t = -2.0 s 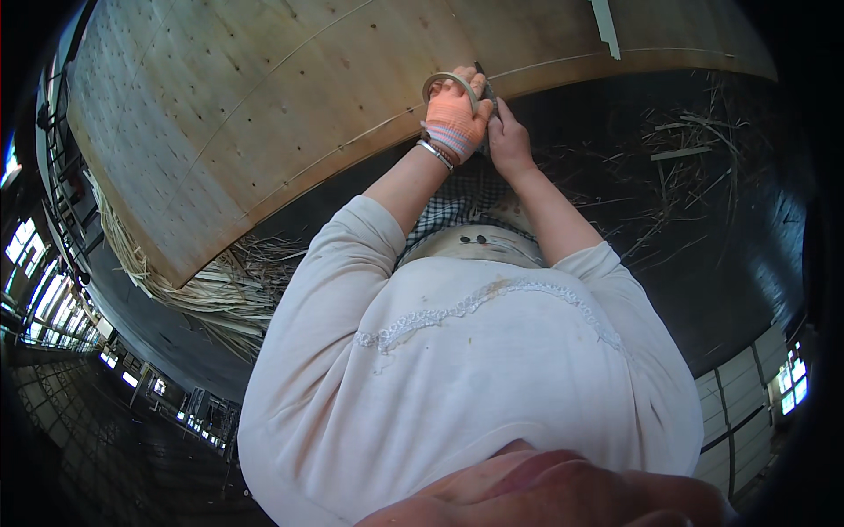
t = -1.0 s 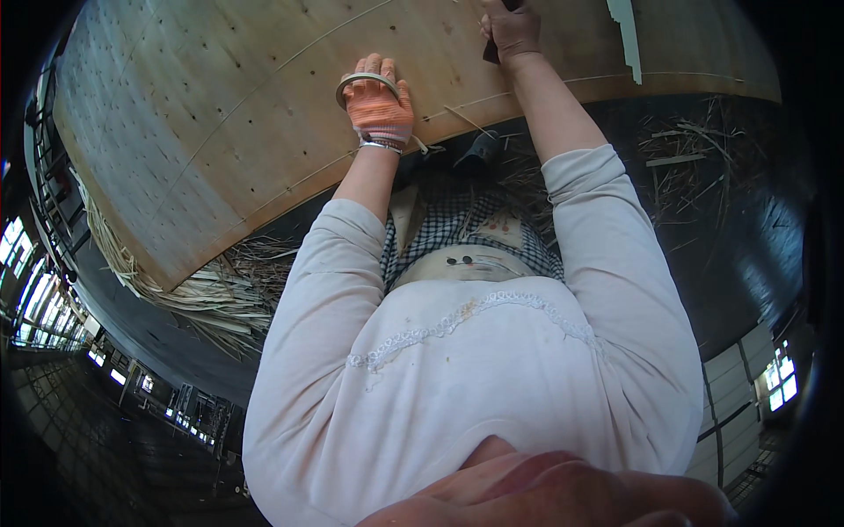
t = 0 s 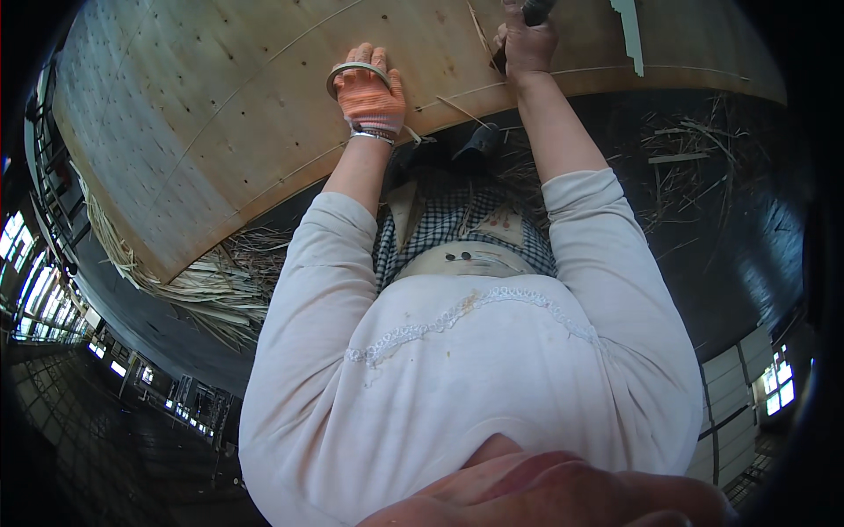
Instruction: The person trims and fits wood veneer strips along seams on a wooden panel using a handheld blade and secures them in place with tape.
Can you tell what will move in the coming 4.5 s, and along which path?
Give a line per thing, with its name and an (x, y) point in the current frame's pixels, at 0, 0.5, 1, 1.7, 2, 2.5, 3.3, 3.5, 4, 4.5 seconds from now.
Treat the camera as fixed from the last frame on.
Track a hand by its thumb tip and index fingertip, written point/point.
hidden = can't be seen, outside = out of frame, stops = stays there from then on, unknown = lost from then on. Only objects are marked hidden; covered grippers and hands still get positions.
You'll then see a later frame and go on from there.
roll of thin tape: (359, 79) (427, 21) (425, 64) (445, 139) (447, 79) (457, 90) (487, 143) (397, 163) (238, 114) outside
dark knife with wrapped handle: (525, 22) (553, 31) (525, 112) (511, 113) (498, 96) (538, 102) (622, 22) outside (402, 38) outside
long pale veneer strip: (629, 29) (629, 29) (629, 29) (629, 29) (629, 29) (629, 29) outside outside outside outside
thin brown veneer sliver: (480, 30) (484, 44) (484, 44) (484, 44) (484, 44) (540, 74) (594, 64) stops
left hand: (396, 74)/(381, 53) (478, 27)/(457, 35) (476, 68)/(463, 67) (467, 155)/(457, 149) (496, 95)/(476, 94) (515, 114)/(473, 103) (528, 178)/(520, 120) (450, 176)/(419, 128) (271, 98)/(235, 84) outside
right hand: outside/(513, 20) (546, 8)/(541, 25) (512, 120)/(513, 123) (503, 125)/(508, 105) (493, 104)/(501, 84) (535, 110)/(540, 97) (606, 29)/(622, 28) (527, 21)/(534, 4) (404, 61)/(406, 29) outside

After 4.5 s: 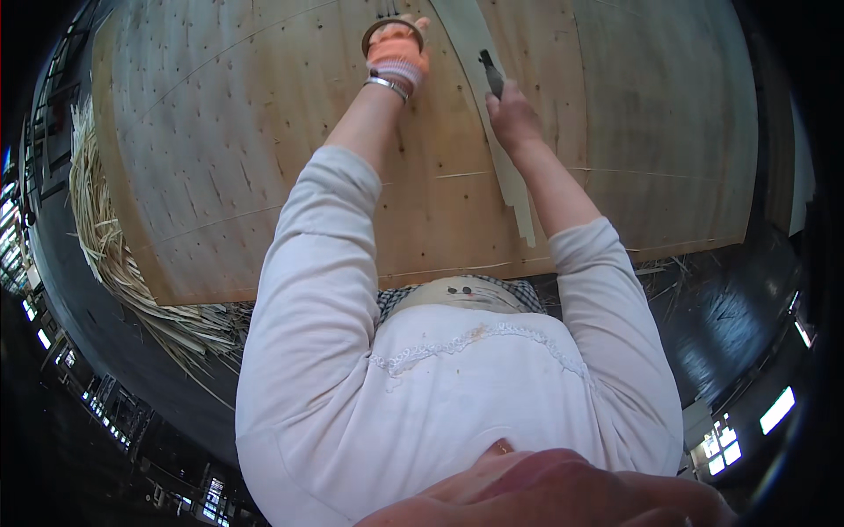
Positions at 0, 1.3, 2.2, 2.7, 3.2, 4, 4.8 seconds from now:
roll of thin tape: (392, 34) hidden (382, 99) (442, 94) (483, 101) (530, 72) hidden
dark knife with wrapped handle: (494, 79) (492, 174) (481, 172) stops
long pale veneer strip: (480, 59) (484, 98) (465, 86) (494, 97) (488, 90) (469, 70) (463, 94)
right hand: (481, 95)/(496, 87) (488, 191)/(502, 186) (479, 134)/(499, 118) (517, 117)/(522, 124) (534, 135)/(533, 133) (559, 154)/(559, 156) (636, 109)/(634, 109)

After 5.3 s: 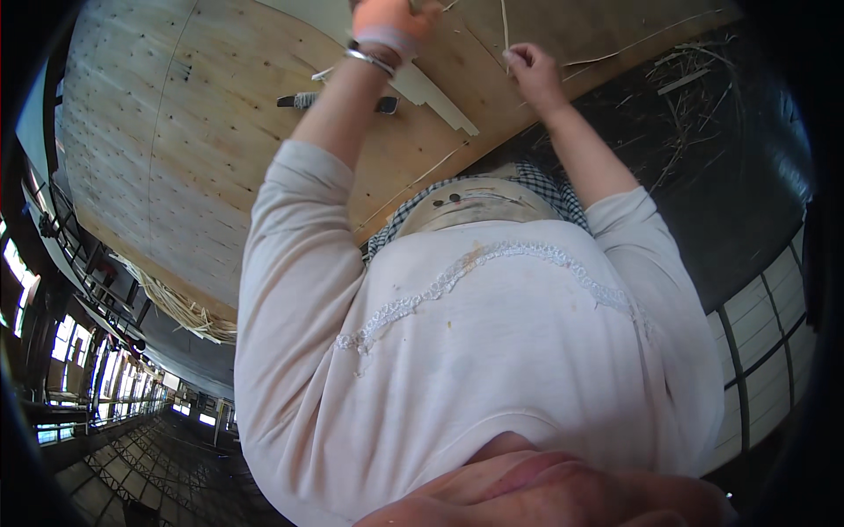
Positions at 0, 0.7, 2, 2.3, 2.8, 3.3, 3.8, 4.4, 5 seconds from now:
roll of thin tape: hidden (428, 70) (472, 75) (465, 71) (457, 70) (453, 69) outside (281, 96) (246, 190)
left hand: (438, 19)/(419, 0) (456, 100)/(443, 94) (493, 106)/(502, 70) (500, 107)/(492, 65) (497, 101)/(467, 86) (482, 93)/(463, 89) outside (319, 82)/(310, 97) (263, 172)/(245, 175)
right hand: (502, 51)/(501, 53) (521, 114)/(521, 113) (585, 39)/(590, 45) (556, 123)/(558, 113) (501, 85)/(510, 82) (508, 57)/(520, 61) outside outside (378, 89)/(376, 68)

